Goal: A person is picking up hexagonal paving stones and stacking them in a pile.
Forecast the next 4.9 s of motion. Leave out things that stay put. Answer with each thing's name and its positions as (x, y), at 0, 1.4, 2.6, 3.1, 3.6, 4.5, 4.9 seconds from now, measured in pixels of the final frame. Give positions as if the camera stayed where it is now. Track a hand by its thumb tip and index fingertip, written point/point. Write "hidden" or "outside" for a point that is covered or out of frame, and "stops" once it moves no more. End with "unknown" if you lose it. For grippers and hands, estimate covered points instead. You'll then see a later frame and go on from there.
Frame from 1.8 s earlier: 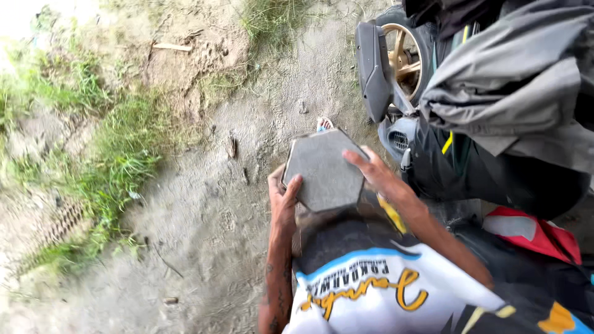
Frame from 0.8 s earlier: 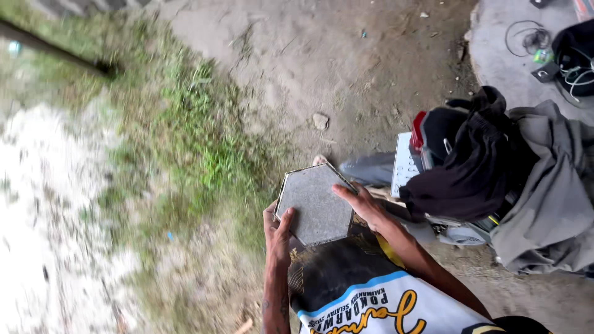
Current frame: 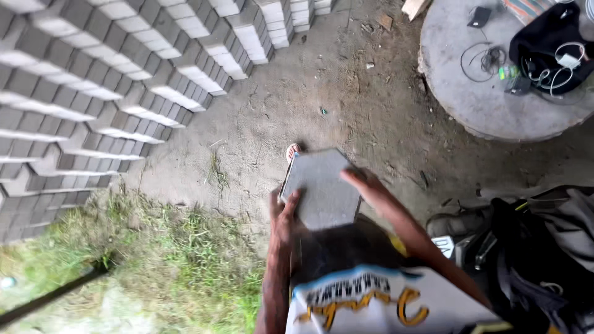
light gray hexagonal paving stones: (321, 189) outside outside outside outside outside outside
left hand: (300, 188)/(289, 184) outside outside outside outside outside outside
right hand: (338, 168)/(348, 175) outside outside outside outside outside outside

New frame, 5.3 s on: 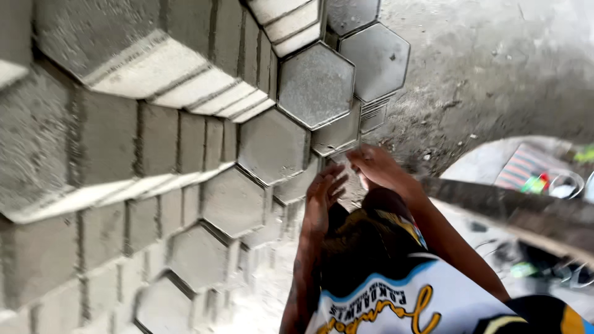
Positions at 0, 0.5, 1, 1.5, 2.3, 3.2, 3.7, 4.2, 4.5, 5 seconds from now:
left hand: (329, 173)/(333, 161) (369, 239)/(376, 229) outside outside outside outside outside outside outside outside
right hand: (343, 152)/(348, 164) (367, 262)/(365, 262) outside outside outside outside outside outside outside outside

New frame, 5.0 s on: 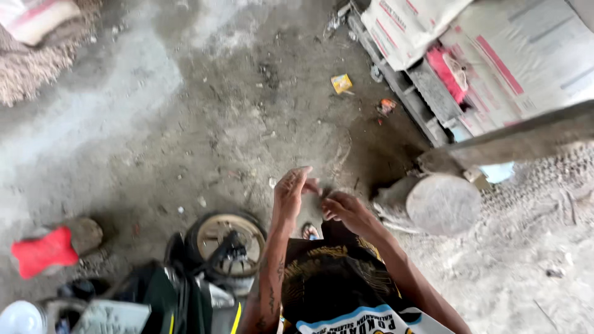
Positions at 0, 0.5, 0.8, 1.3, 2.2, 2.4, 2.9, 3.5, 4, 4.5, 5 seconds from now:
left hand: (303, 172)/(309, 167) (297, 3)/(303, 17) outside outside outside outside outside outside outside outside outside
right hand: (323, 200)/(320, 208) outside/(336, 0) outside outside outside outside outside outside outside outside outside

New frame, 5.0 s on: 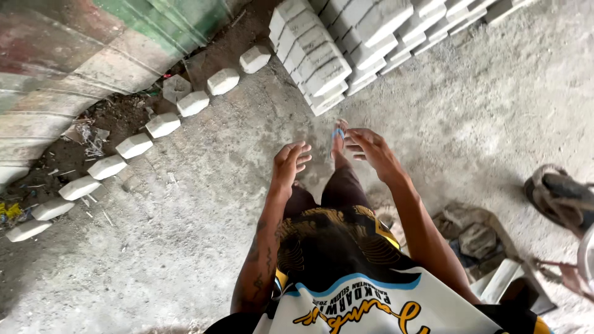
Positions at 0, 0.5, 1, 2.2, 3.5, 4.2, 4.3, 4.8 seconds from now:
brownish gray hexagonal paving stones: (327, 77) (326, 80) (327, 89) (274, 193) outside outside outside outside
left hand: (300, 145)/(304, 143) (312, 86)/(310, 98) (308, 88)/(308, 99) (256, 247)/(269, 237) outside outside outside outside
right hand: (350, 131)/(348, 132) (345, 64)/(349, 74) (342, 62)/(344, 73) (246, 198)/(250, 159) outside outside outside outside

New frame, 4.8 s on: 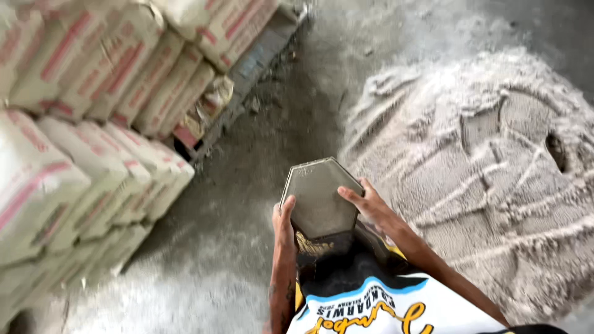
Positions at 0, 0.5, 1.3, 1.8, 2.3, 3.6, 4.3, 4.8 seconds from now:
brownish gray hexagonal paving stones: (321, 198) outside outside outside outside outside outside outside
left hand: (289, 196)/(288, 206) outside/(279, 12) outside outside outside outside outside outside
right hand: (340, 186)/(356, 179) outside outside outside outside outside outside outside

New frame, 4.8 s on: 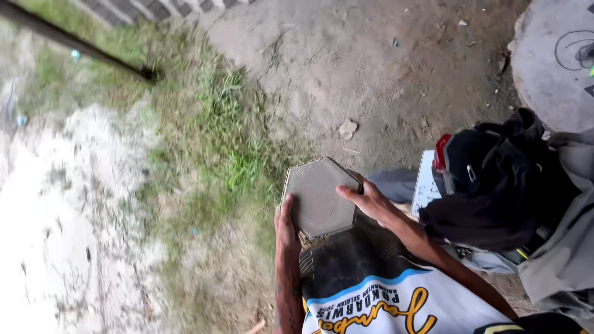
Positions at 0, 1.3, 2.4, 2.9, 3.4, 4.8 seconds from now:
brownish gray hexagonal paving stones: (320, 198) outside outside outside outside outside
left hand: (291, 187)/(293, 195) outside outside outside outside outside
right hand: (336, 180)/(346, 168) outside outside outside outside outside

